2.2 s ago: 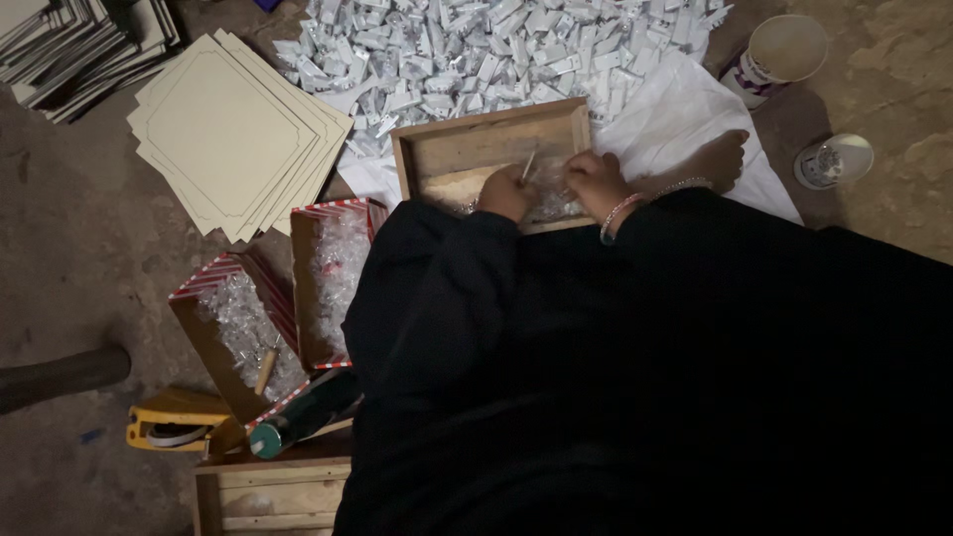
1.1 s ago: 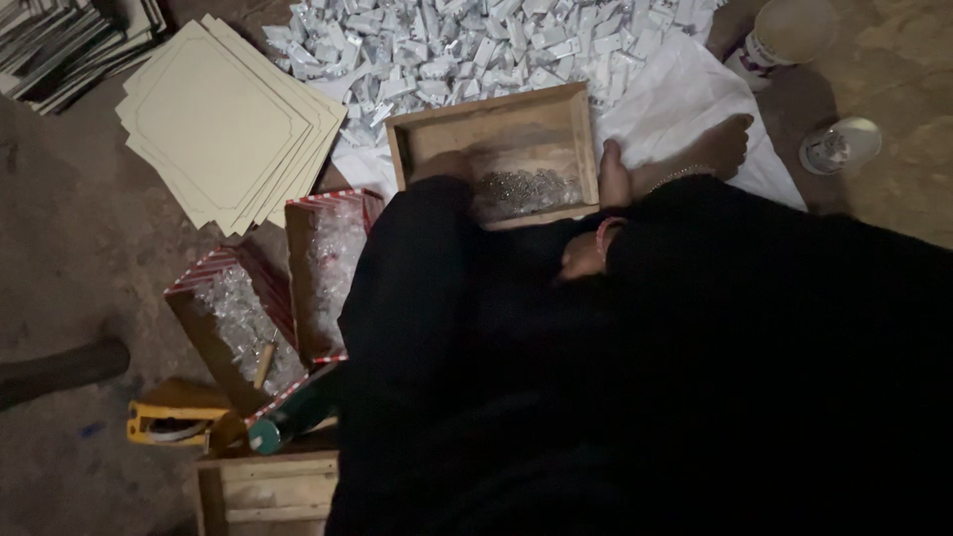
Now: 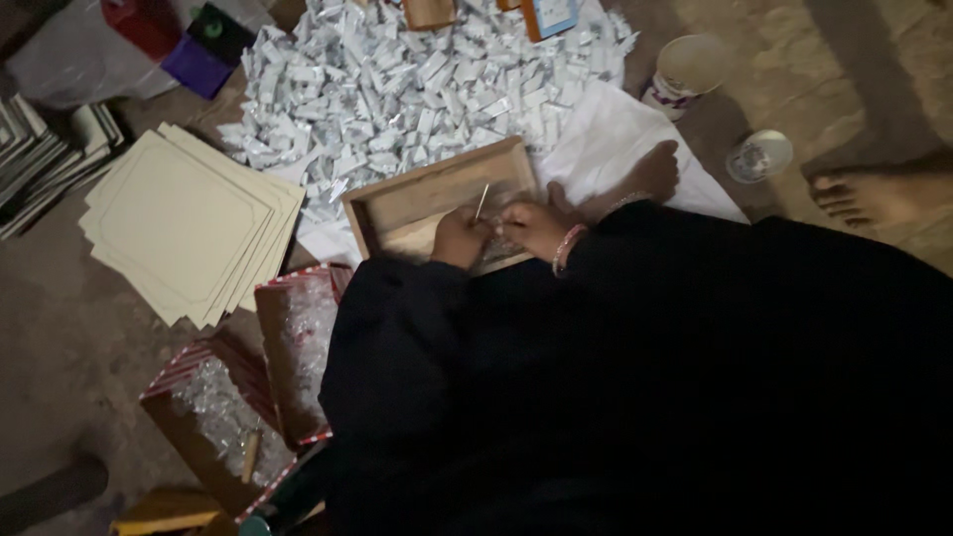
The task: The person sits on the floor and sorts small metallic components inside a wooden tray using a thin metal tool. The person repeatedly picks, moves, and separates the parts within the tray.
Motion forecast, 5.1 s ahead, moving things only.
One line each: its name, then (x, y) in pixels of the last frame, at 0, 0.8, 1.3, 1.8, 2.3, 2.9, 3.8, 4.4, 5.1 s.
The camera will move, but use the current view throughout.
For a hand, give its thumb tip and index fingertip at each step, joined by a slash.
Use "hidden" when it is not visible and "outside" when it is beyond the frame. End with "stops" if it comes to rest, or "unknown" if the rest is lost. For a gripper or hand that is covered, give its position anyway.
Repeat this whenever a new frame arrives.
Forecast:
thin metal tool: (481, 203) (495, 208) (503, 211) hidden hidden hidden hidden (494, 218) (468, 210)
left hand: (493, 228)/(487, 231) (496, 227)/(490, 226) (494, 227)/(499, 218) (517, 235)/(513, 219) (510, 231)/(509, 229) (510, 229)/(505, 225) (453, 206)/(446, 208) (497, 228)/(494, 229) (485, 221)/(487, 223)
right hand: (499, 229)/(496, 227) (506, 228)/(509, 225) (519, 195)/(515, 203) (525, 212)/(526, 206) (527, 214)/(525, 210) (509, 219)/(509, 222) (482, 241)/(496, 245) (506, 232)/(504, 229) (512, 213)/(514, 202)

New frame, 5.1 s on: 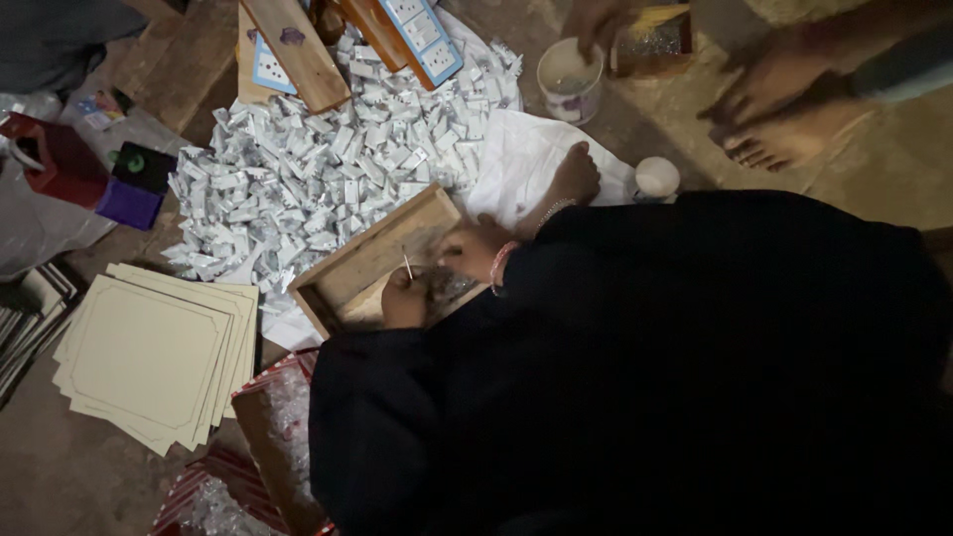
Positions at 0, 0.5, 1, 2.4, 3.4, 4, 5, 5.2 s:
thin metal tool: (408, 268) (416, 263) (424, 263) (394, 264) hidden (422, 263) stops
left hand: (426, 274)/(430, 275) (430, 274)/(432, 273) (436, 275)/(434, 281) (413, 279)/(412, 277) (415, 298)/(414, 301) (434, 273)/(438, 280) stops
right hand: (447, 260)/(447, 249) (441, 264)/(434, 257) (437, 270)/(443, 269) (448, 268)/(441, 264) (463, 295)/(462, 286) (447, 272)/(450, 274) stops

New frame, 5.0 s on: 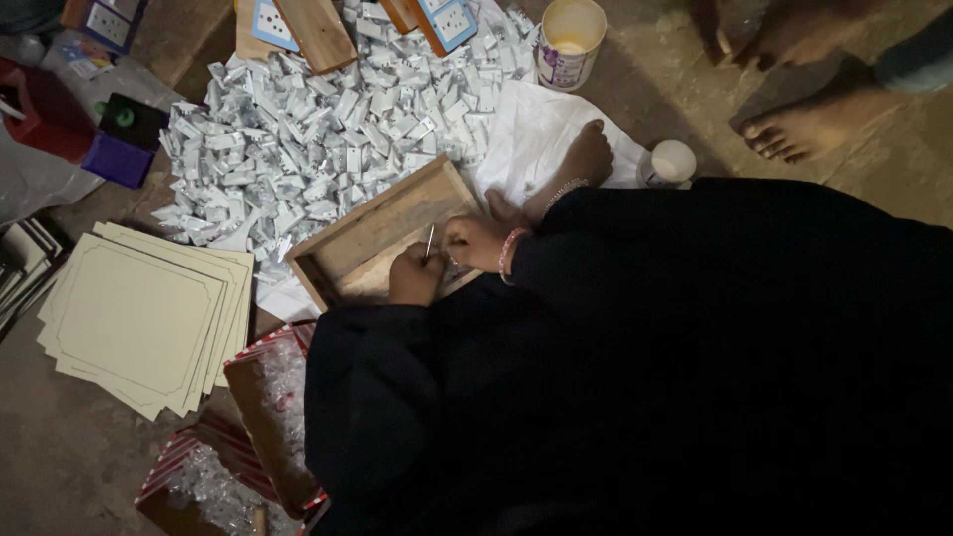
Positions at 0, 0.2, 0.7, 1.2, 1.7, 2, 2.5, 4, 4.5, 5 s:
left hand: (442, 255)/(439, 255) (437, 253)/(436, 255) (439, 251)/(442, 247) (448, 259)/(454, 247) (450, 247)/(443, 247) (433, 246)/(419, 251) (447, 253)/(440, 256) (451, 248)/(446, 251) (446, 249)/(441, 250) (442, 250)/(436, 252)
right hand: (450, 252)/(448, 247) (447, 250)/(448, 246) (460, 238)/(464, 228) (462, 222)/(460, 223) (450, 236)/(449, 233) (444, 249)/(451, 250) (450, 255)/(452, 251) (455, 240)/(454, 232) (449, 241)/(448, 238) (448, 246)/(451, 245)

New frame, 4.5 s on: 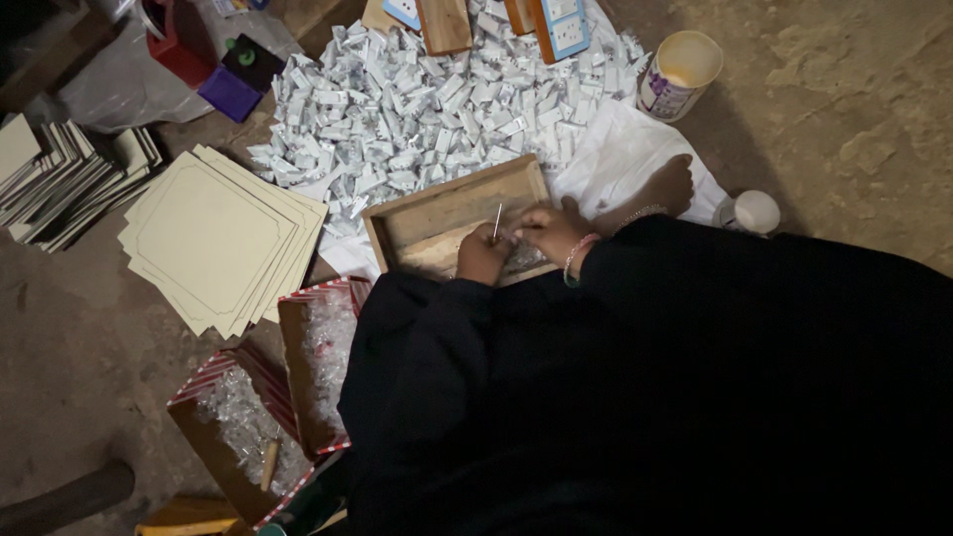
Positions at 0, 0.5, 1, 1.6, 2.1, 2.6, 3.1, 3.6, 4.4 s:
thin metal tool: (497, 220) (503, 223) (493, 225) (443, 228) (455, 230) (468, 231) (489, 225) (500, 229) (512, 239)
left hand: (510, 242)/(504, 242) (507, 241)/(501, 243) (501, 244)/(500, 246) (453, 237)/(446, 240) (463, 254)/(459, 254) (476, 248)/(477, 245) (497, 244)/(502, 241) (507, 249)/(506, 243) (515, 251)/(516, 225)

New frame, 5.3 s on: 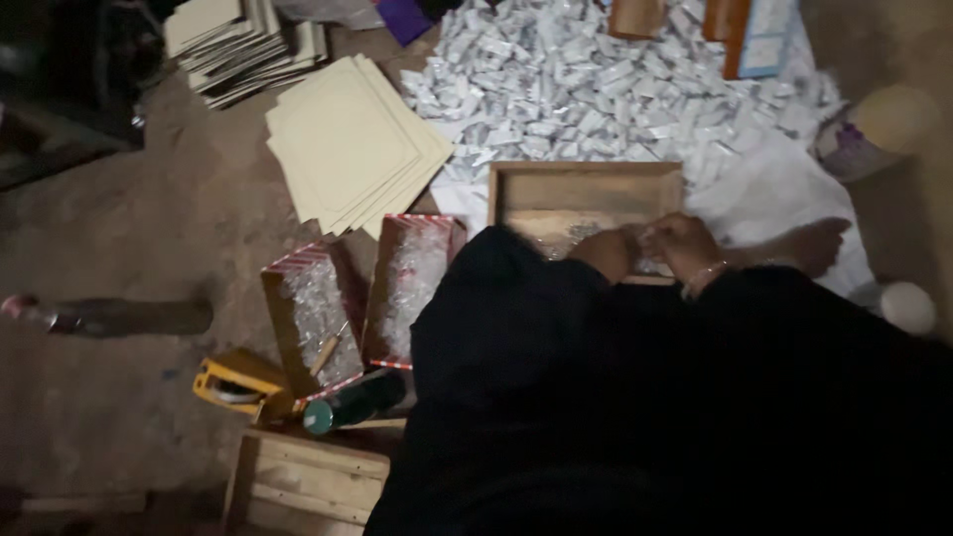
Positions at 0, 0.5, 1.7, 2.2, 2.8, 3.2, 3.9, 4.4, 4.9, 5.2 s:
thin metal tool: hidden hidden hidden (634, 225) (634, 230) (662, 236) (628, 210) stops
left hand: (632, 249)/(635, 246) (640, 247)/(643, 250) (611, 223)/(606, 224) (639, 237)/(641, 212) (632, 245)/(634, 222) (664, 251)/(666, 237) (642, 228)/(637, 204) stops
right hand: (653, 232)/(649, 236) (650, 243)/(651, 240) (642, 264)/(644, 264) (643, 246)/(639, 241) (640, 249)/(637, 245) (653, 252)/(660, 238) (649, 225)/(643, 222) stops

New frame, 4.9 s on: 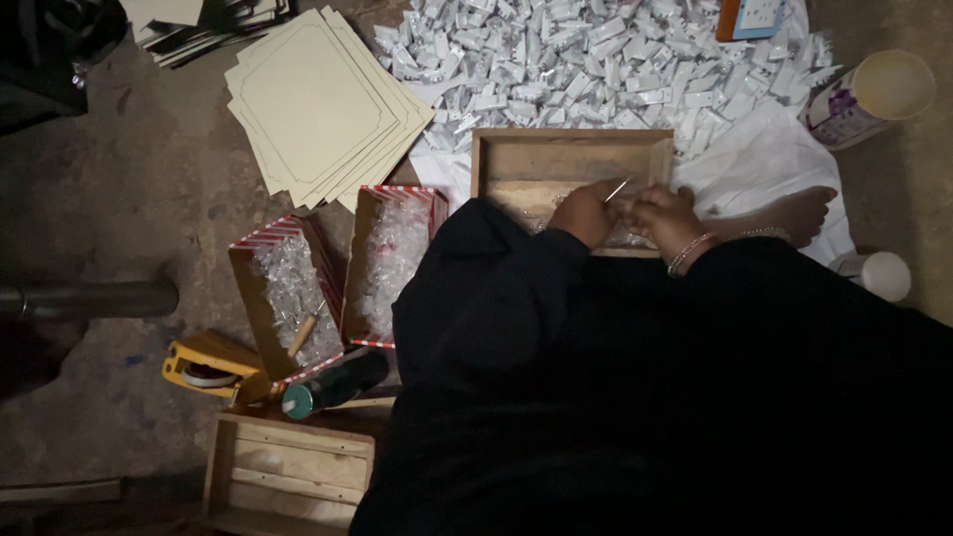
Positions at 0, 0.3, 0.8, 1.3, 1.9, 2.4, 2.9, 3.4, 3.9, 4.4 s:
thin metal tool: (615, 191) (615, 190) (613, 192) (539, 157) (570, 175) (598, 191) (598, 190) (605, 191) (627, 197) (631, 213)
left hand: (617, 206)/(625, 176) (618, 207)/(625, 178) (619, 212)/(621, 190) (542, 173)/(546, 185) (564, 216)/(557, 218) (604, 212)/(606, 215) (604, 213)/(606, 213) (609, 212)/(608, 213) (616, 218)/(629, 187) (619, 224)/(627, 221)

